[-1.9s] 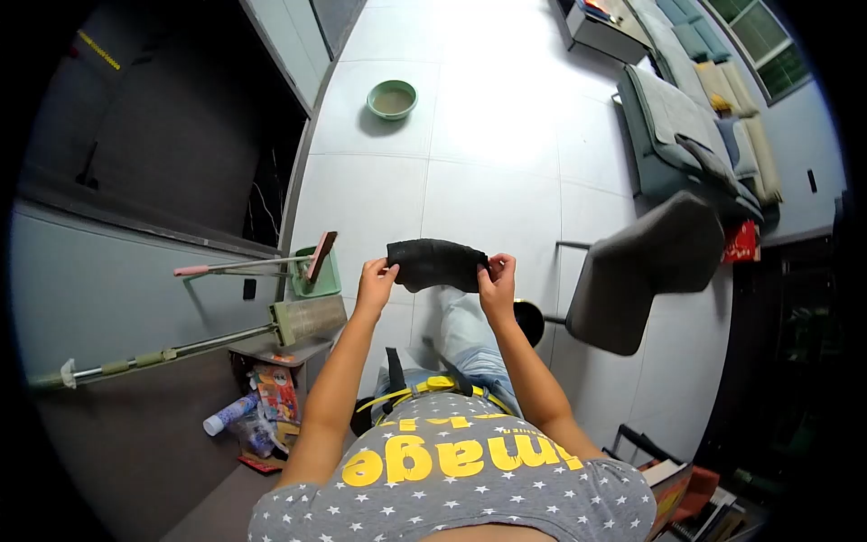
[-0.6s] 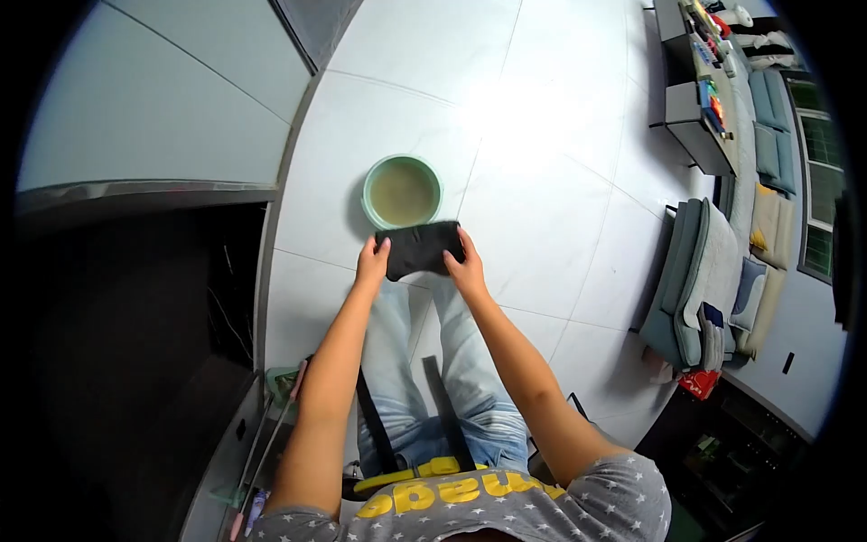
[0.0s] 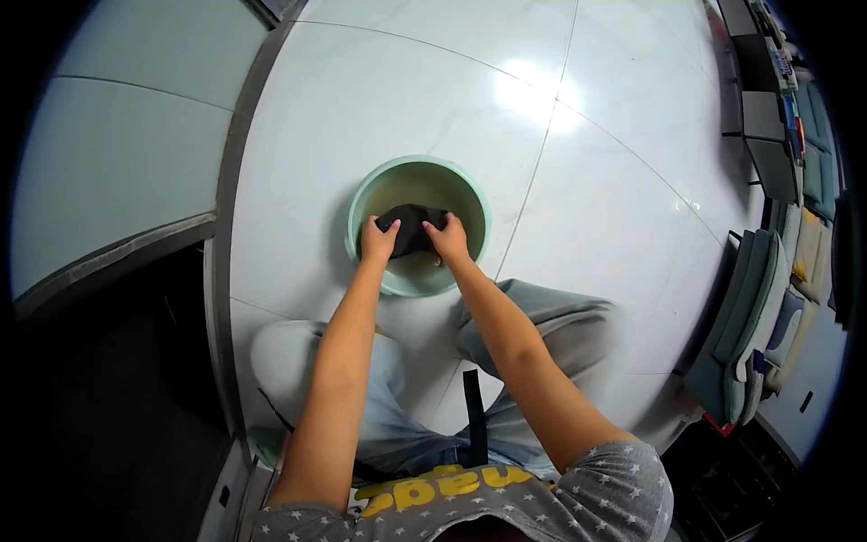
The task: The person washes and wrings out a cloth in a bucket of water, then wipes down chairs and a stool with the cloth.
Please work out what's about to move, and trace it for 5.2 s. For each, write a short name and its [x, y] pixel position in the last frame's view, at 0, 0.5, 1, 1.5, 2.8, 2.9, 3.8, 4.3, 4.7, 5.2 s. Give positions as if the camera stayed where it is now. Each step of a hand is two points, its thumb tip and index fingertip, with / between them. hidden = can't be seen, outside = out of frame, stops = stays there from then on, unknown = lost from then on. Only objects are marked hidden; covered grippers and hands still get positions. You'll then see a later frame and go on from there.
dark gray and yellow cloth: [412, 226] [416, 220] [415, 220] [418, 220] [410, 218] [404, 224] [421, 246] [421, 226] [414, 236] [418, 229]
left hand: [397, 218]/[380, 219] [402, 210]/[394, 209] [406, 204]/[413, 220] [414, 199]/[420, 215] [404, 233]/[388, 222] [403, 233]/[386, 226] [398, 235]/[406, 226] [410, 224]/[398, 197] [409, 204]/[411, 201] [410, 200]/[419, 203]
right hand: [427, 220]/[444, 215] [432, 218]/[441, 212] [415, 212]/[424, 222] [413, 212]/[415, 228] [430, 219]/[439, 214] [406, 218]/[414, 201] [441, 237]/[431, 222] [437, 223]/[446, 210] [427, 217]/[428, 217] [430, 200]/[430, 210]

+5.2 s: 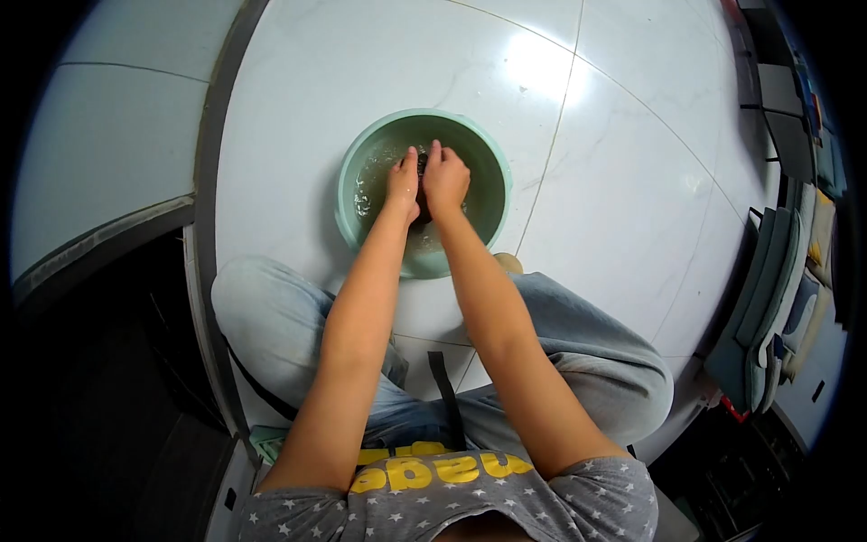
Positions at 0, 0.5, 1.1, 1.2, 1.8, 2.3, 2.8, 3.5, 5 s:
dark gray and yellow cloth: [421, 183] [426, 199] [428, 196] [424, 206] [414, 205] [413, 191] [434, 192] [423, 183] [407, 196]
left hand: [409, 148]/[422, 153] [413, 157]/[429, 167] [408, 179]/[386, 162] [417, 177]/[401, 162] [400, 154]/[412, 167] [407, 148]/[418, 162] [424, 136]/[431, 152] [418, 184]/[396, 165] [408, 161]/[417, 167]
right hand: [434, 144]/[436, 159] [438, 144]/[441, 159] [421, 200]/[449, 168] [425, 205]/[448, 174] [417, 175]/[424, 187] [426, 164]/[421, 180] [466, 137]/[460, 161] [442, 188]/[457, 173] [424, 165]/[422, 174]

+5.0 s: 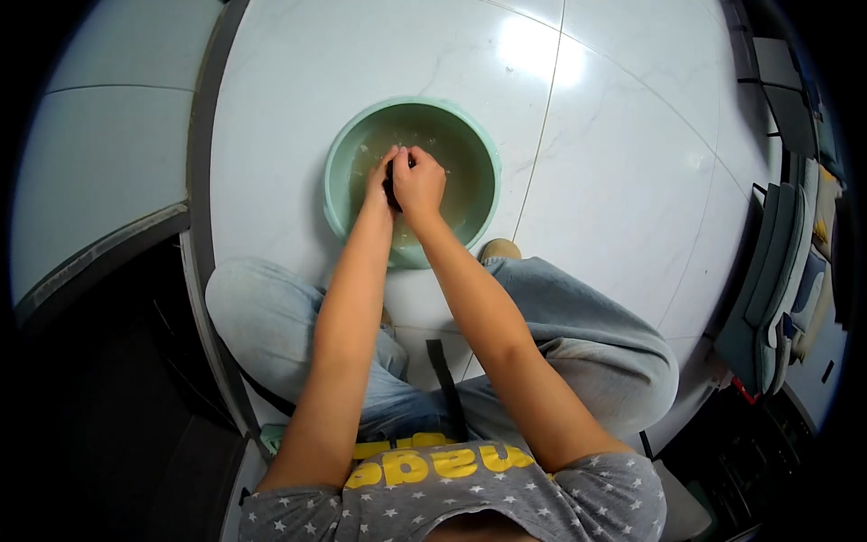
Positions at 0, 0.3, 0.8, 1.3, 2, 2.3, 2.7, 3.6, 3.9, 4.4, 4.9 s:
dark gray and yellow cloth: [392, 183] [409, 178] [424, 180] [405, 196] [403, 186] [418, 182] [429, 195] [428, 212] [428, 211] [422, 220] [416, 204]
left hand: [391, 147]/[401, 153] [402, 150]/[407, 154] [400, 187]/[396, 166] [399, 156]/[410, 172] [388, 145]/[395, 163] [406, 169]/[390, 164] [421, 167]/[417, 174] [412, 175]/[418, 186] [412, 174]/[421, 186] [416, 191]/[424, 196] [421, 194]/[414, 184]
right hand: [405, 150]/[405, 160] [435, 140]/[440, 138] [436, 174]/[461, 174] [419, 166]/[415, 183] [430, 153]/[424, 168] [431, 182]/[460, 182] [440, 198]/[443, 186] [452, 204]/[447, 200] [459, 204]/[455, 200] [442, 206]/[447, 204] [422, 203]/[442, 194]

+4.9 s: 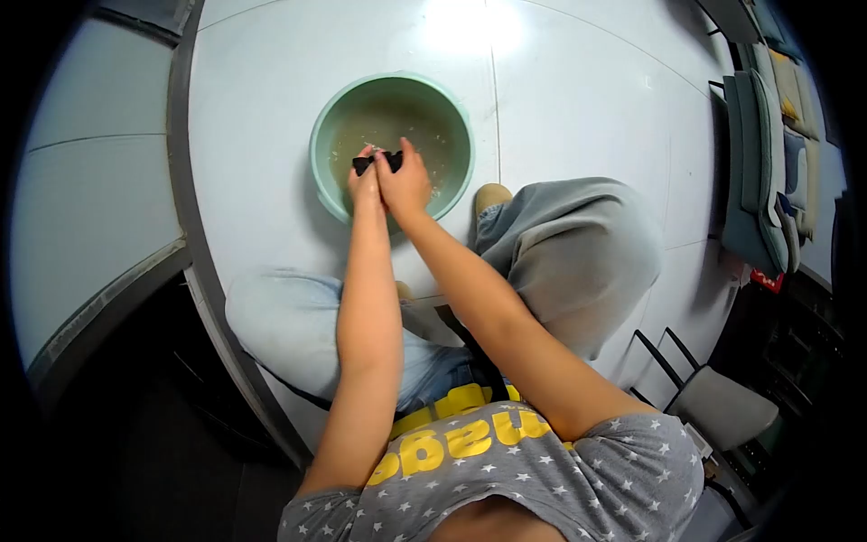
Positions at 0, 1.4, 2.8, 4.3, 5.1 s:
left hand: [380, 152]/[372, 147] [379, 141]/[383, 144] [396, 178]/[399, 165] [408, 190]/[406, 183] [371, 170]/[366, 143]
right hand: [382, 157]/[400, 145] [379, 171]/[388, 165] [377, 122]/[378, 119] [368, 135]/[361, 127] [392, 114]/[394, 121]

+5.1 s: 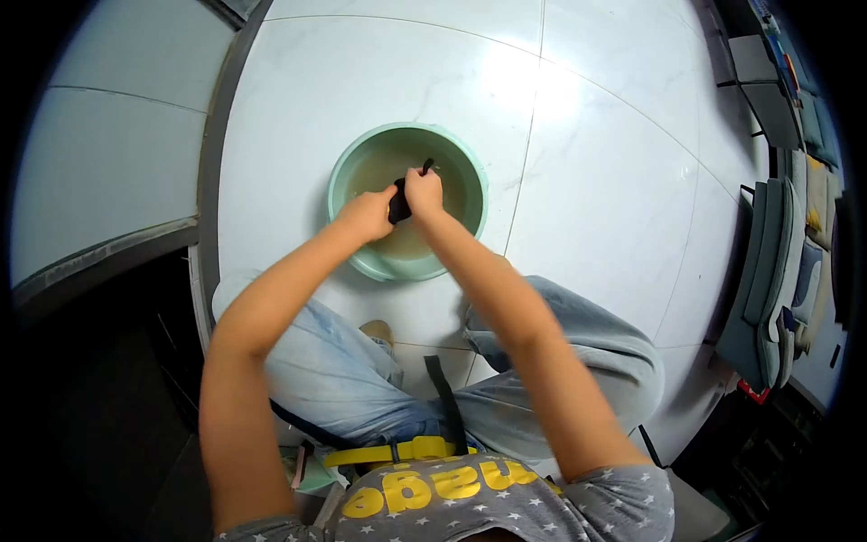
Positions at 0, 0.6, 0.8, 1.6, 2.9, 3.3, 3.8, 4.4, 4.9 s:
dark gray and yellow cloth: [401, 201] [400, 188] [406, 213] [418, 222] [399, 193] [401, 197] [406, 196] [401, 194] [424, 173]
left hand: [386, 217]/[388, 189] [386, 219]/[414, 228] [392, 239]/[425, 254] [406, 257]/[415, 255] [379, 187]/[393, 175] [385, 191]/[397, 181] [395, 186]/[402, 176] [385, 206]/[389, 181] [414, 192]/[417, 168]
right hand: [420, 168]/[421, 174] [449, 239]/[437, 185] [425, 213]/[405, 192] [434, 223]/[405, 182] [393, 216]/[399, 209] [390, 217]/[393, 217] [391, 212]/[392, 205] [417, 204]/[412, 178] [453, 188]/[444, 151]

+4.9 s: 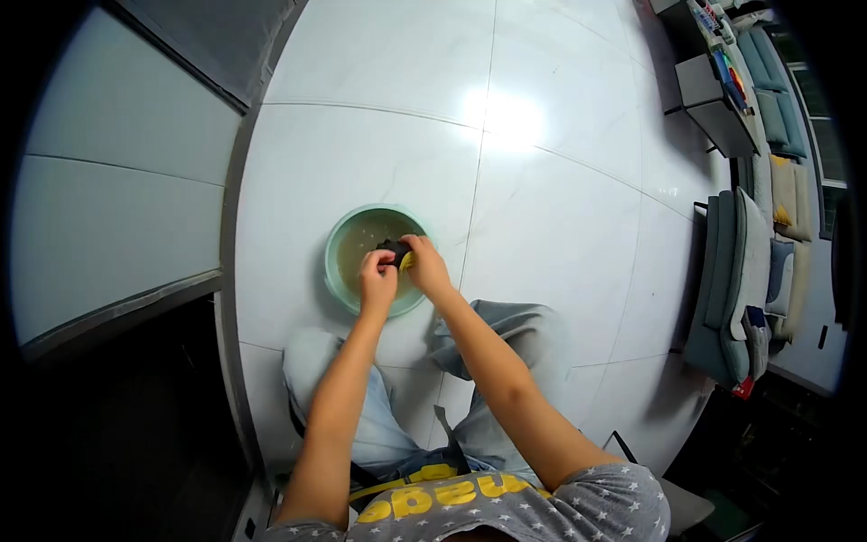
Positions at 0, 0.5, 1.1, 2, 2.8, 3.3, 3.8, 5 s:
dark gray and yellow cloth: [394, 253] [445, 299] hidden hidden hidden hidden hidden outside
left hand: [389, 266]/[390, 251] [323, 296]/[344, 308] unknown
right hand: [412, 261]/[405, 240] [519, 370]/[567, 268] unknown

